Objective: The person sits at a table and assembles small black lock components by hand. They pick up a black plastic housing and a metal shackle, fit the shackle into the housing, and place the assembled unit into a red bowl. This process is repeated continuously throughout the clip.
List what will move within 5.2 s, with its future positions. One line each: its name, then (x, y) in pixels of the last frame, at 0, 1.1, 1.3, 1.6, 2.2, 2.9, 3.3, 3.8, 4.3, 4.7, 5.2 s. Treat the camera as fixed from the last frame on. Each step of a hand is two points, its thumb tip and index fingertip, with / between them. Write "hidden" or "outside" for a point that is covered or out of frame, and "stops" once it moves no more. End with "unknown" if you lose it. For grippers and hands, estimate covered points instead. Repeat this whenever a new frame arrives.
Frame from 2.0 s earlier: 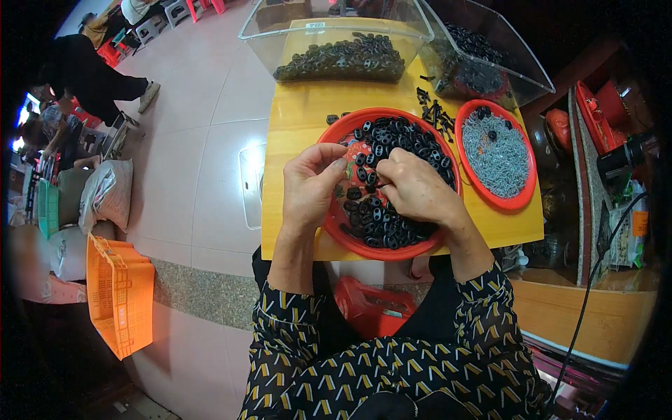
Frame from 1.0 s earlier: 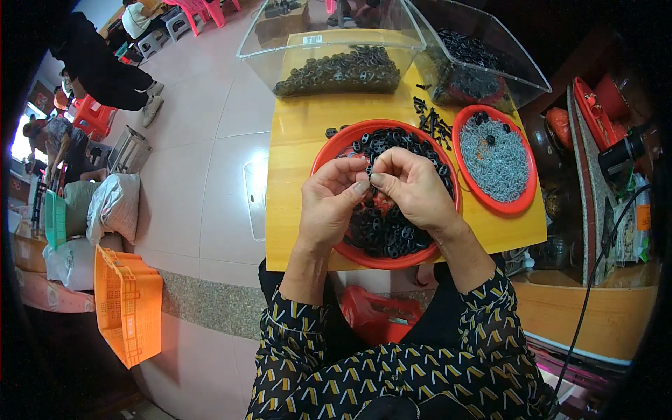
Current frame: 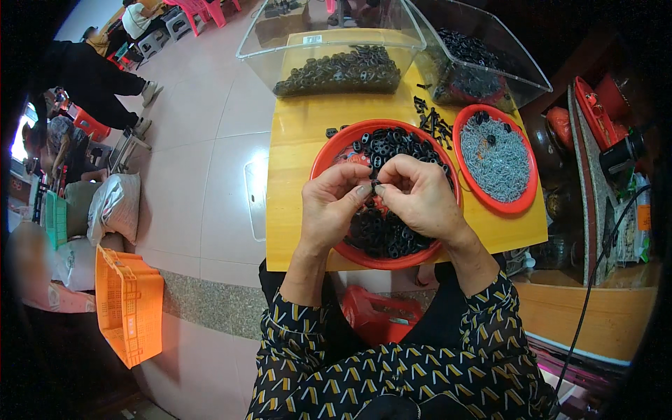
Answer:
black plastic lock insert: (375, 186) (387, 171) (384, 169) (386, 165) (382, 173) (382, 177) (381, 178) hidden hidden hidden hidden
left hand: (369, 187)/(368, 171) (363, 204)/(370, 197) (367, 199)/(373, 191) (374, 188)/(377, 182) (368, 183)/(371, 163) (371, 184)/(372, 164) (374, 185)/(377, 166) (382, 194)/(386, 175) (384, 199)/(390, 181) (383, 193)/(386, 171) (382, 193)/(383, 172)
right hand: (383, 188)/(384, 185) (392, 173)/(390, 168) (390, 172)/(387, 166) (393, 164)/(388, 158) (392, 169)/(387, 167) (388, 176)/(388, 174) (387, 176)/(386, 176) (396, 184)/(393, 181) (396, 190)/(398, 188) (409, 180)/(398, 178) (397, 182)/(391, 182)

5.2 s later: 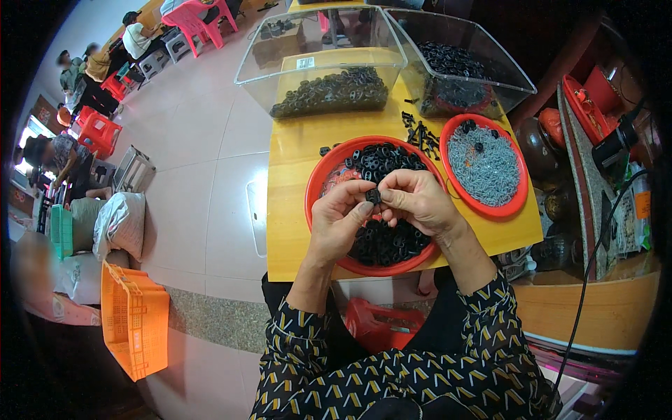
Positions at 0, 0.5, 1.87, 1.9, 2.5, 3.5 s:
black plastic lock housing: (373, 196) (376, 200) (368, 188) (368, 189) (410, 138) hidden
left hand: (372, 204)/(373, 185) (374, 206)/(376, 189) (367, 197)/(366, 178) (367, 197)/(366, 178) (337, 207)/(336, 193) (327, 204)/(332, 198)
right hand: (385, 193)/(380, 194) (382, 201)/(382, 192) (388, 180)/(380, 181) (387, 181)/(381, 181) (415, 139)/(417, 141) (384, 198)/(380, 192)

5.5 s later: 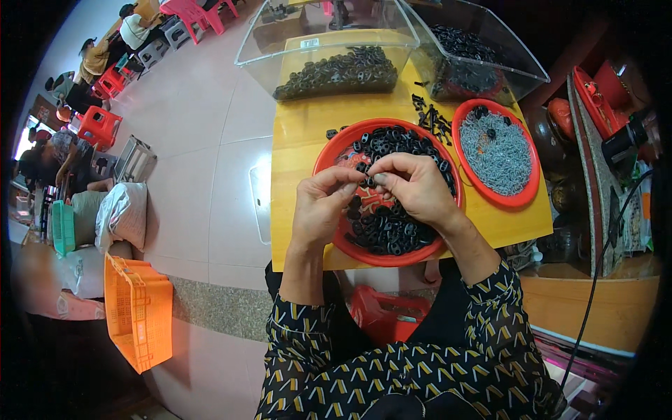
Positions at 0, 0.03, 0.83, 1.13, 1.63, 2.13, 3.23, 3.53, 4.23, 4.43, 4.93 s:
black plastic lock insert: (371, 181) (371, 181) (378, 186) (380, 181) (381, 185) (382, 187) (390, 177) (402, 170) (380, 170) (385, 168) (410, 153)
black plastic lock housing: hidden hidden hidden hidden hidden hidden hidden (373, 187) (381, 186) (379, 186) (361, 172)
left hand: (355, 183)/(358, 174) (357, 184)/(360, 176) (365, 182)/(368, 175) (365, 181)/(363, 167) (368, 182)/(366, 168) (374, 185)/(370, 174) (354, 202)/(358, 195) (371, 191)/(369, 178) (367, 184)/(372, 182) (366, 180)/(375, 184) (353, 172)/(359, 175)
right hand: (377, 175)/(370, 173) (377, 177)/(370, 175) (386, 182)/(382, 181) (387, 179)/(385, 176) (386, 186)/(386, 181) (386, 190)/(386, 186) (397, 178)/(393, 172) (403, 172)/(398, 168) (388, 188)/(381, 162) (389, 184)/(386, 159) (408, 164)/(405, 142)

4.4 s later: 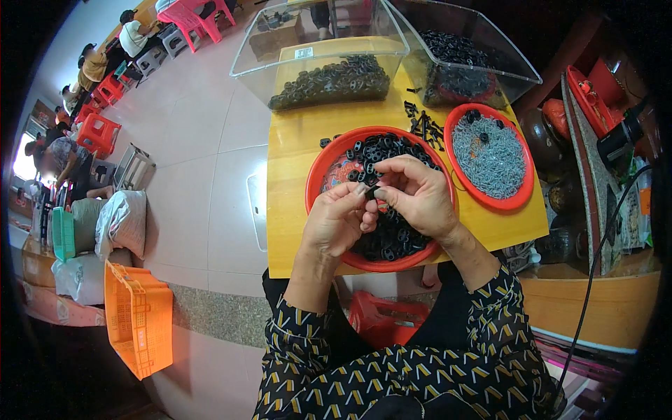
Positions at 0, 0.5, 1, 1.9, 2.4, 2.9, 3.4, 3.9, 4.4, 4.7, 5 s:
black plastic lock insert: (376, 175) (400, 160) (485, 20) hidden hidden hidden hidden hidden hidden hidden hidden
black plastic lock housing: (371, 193) (353, 179) (357, 183) (363, 190) (364, 191) (373, 188) (368, 187) (371, 192) (372, 194) stops
left hand: (358, 187)/(367, 191) (346, 180)/(351, 182) (343, 183)/(344, 174) (358, 187)/(361, 178) (365, 197)/(366, 179) (365, 191)/(367, 181) (367, 195)/(369, 178) (373, 201)/(372, 180) (375, 205)/(373, 184) stops
right hand: (381, 191)/(376, 166) (399, 171)/(396, 150) (485, 23)/(494, 12) (390, 186)/(388, 177) (389, 190)/(388, 183) (393, 181)/(388, 175) (397, 184)/(394, 178) (391, 193)/(389, 187) (391, 194)/(390, 189) stops

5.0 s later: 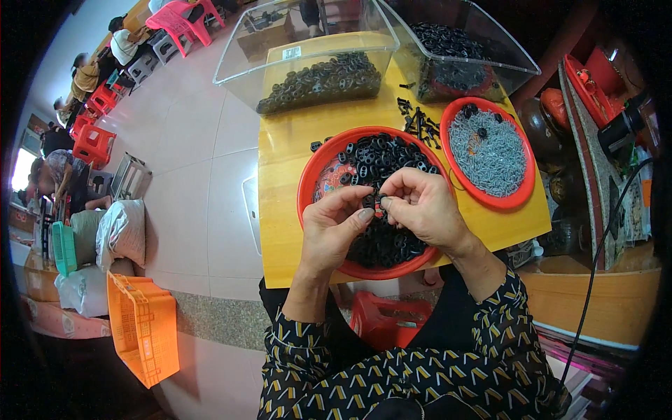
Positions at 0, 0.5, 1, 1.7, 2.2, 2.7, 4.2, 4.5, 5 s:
black plastic lock housing: (369, 202) (372, 204) (372, 208) (366, 196) (431, 67) hidden hidden hidden hidden
black plastic lock insert: hidden hidden hidden hidden hidden hidden hidden (371, 184) (360, 196)
left hand: (373, 211)/(370, 190) (372, 212)/(372, 191) (372, 215)/(372, 191) (366, 210)/(361, 186) (361, 297)/(360, 255) outside (333, 205)/(331, 199) (332, 197)/(333, 190) (331, 188)/(341, 198)
right hand: (384, 203)/(384, 198) (382, 202)/(378, 194) (379, 207)/(380, 203) (385, 192)/(381, 197) (448, 69)/(440, 75) (400, 184)/(398, 180) (386, 185)/(388, 178) (378, 188)/(375, 180) (368, 194)/(367, 194)

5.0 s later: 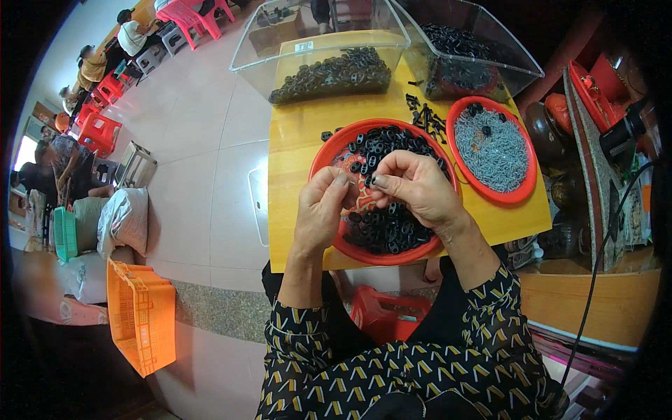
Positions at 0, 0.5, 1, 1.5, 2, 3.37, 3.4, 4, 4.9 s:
black plastic lock insert: (370, 182) (371, 185) (367, 191) (373, 183) (372, 183) (398, 166) (397, 167) (376, 181) (377, 180)
black plastic lock housing: hidden hidden hidden hidden hidden hidden hidden (363, 198) (358, 184)
left hand: (342, 174)/(351, 185) (350, 177)/(357, 180) (355, 181)/(360, 183) (357, 174)/(364, 185) (359, 176)/(368, 183) (344, 202)/(345, 192) (344, 208)/(345, 199) (362, 203)/(361, 195) (361, 188)/(364, 179)
right hand: (378, 180)/(377, 180) (377, 180)/(367, 181) (373, 186)/(366, 185) (376, 183)/(372, 183) (376, 186)/(376, 183) (398, 169)/(396, 166) (398, 169)/(396, 166) (387, 181)/(383, 180) (388, 179)/(383, 178)

